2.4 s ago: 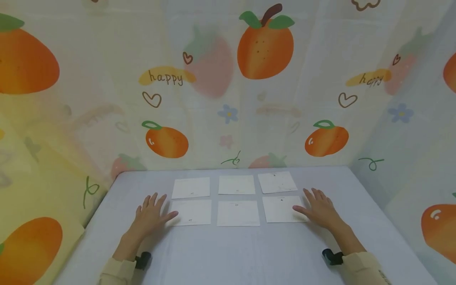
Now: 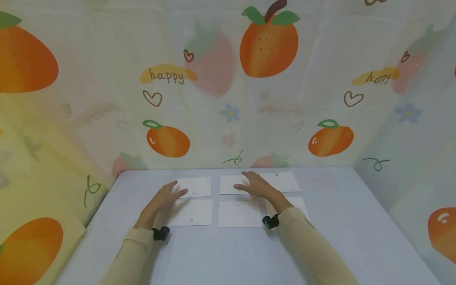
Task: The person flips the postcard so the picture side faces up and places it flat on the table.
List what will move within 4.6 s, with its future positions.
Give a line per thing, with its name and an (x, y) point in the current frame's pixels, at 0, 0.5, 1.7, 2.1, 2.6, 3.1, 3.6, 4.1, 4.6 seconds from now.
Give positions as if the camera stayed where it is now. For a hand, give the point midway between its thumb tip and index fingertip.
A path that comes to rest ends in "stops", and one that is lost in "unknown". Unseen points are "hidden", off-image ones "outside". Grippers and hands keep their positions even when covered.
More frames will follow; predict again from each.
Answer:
left hand: (178, 186) (177, 185) (173, 184) (174, 185) (170, 187) (171, 187) (172, 185) (171, 182) (170, 180)
right hand: (234, 179) (226, 177) (205, 180) (202, 181) (206, 184) (207, 185) (208, 184) (209, 181) (209, 178)

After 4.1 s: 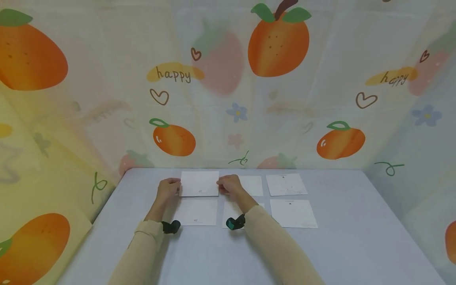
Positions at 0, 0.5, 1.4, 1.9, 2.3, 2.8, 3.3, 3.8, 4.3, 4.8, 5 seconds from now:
left hand: (176, 181) (175, 179) (174, 178) (175, 181) (176, 184) (178, 188) (178, 189) (174, 184) (196, 179) (216, 181) (220, 183)
right hand: (214, 181) (214, 178) (216, 175) (216, 179) (215, 183) (213, 188) (212, 190) (218, 184) (232, 178) (245, 175) (249, 176)

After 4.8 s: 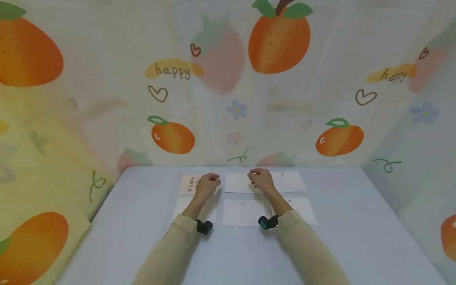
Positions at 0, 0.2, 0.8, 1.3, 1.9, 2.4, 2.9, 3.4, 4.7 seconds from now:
left hand: (215, 179) (219, 180) (223, 182) (224, 183) (222, 183) (223, 181) (221, 175) stops
right hand: (244, 173) (248, 174) (255, 179) (256, 179) (257, 182) (258, 180) (259, 173) stops

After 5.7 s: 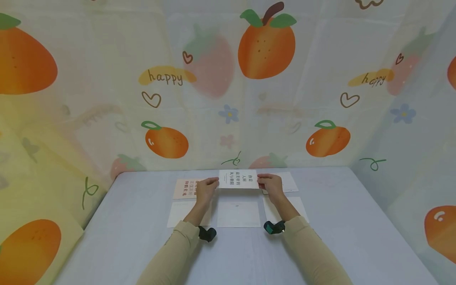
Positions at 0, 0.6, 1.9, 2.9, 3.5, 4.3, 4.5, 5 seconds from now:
left hand: (214, 179) (213, 182) (214, 189) (214, 190) (220, 187) (244, 185) (249, 187) (260, 187)
right hand: (253, 177) (251, 181) (249, 185) (249, 188) (250, 183) (275, 177) (280, 177) (287, 179)

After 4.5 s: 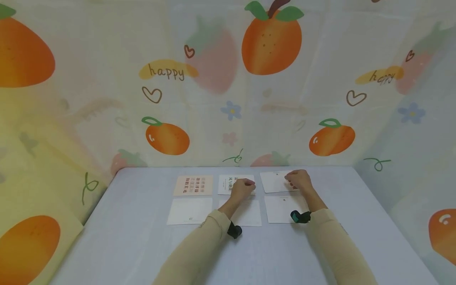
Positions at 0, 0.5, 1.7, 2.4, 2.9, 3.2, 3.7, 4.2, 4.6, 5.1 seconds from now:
left hand: (251, 186) (262, 186) (261, 184) (259, 187) (259, 182) (259, 181) (260, 178) (258, 174) stops
right hand: (282, 176) (290, 178) (290, 180) (292, 183) (293, 177) (295, 176) (297, 173) (299, 170) (298, 171) (294, 174)

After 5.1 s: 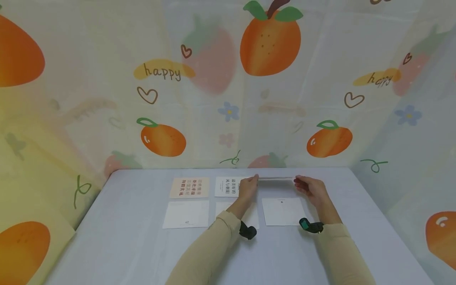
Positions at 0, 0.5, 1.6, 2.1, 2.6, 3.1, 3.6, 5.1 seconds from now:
left hand: (252, 176) (253, 178) (253, 187) (254, 188) (250, 191) (230, 198) (201, 203) (166, 215)
right hand: (292, 175) (292, 179) (291, 183) (292, 185) (284, 185) (265, 190) (238, 195) (200, 210)

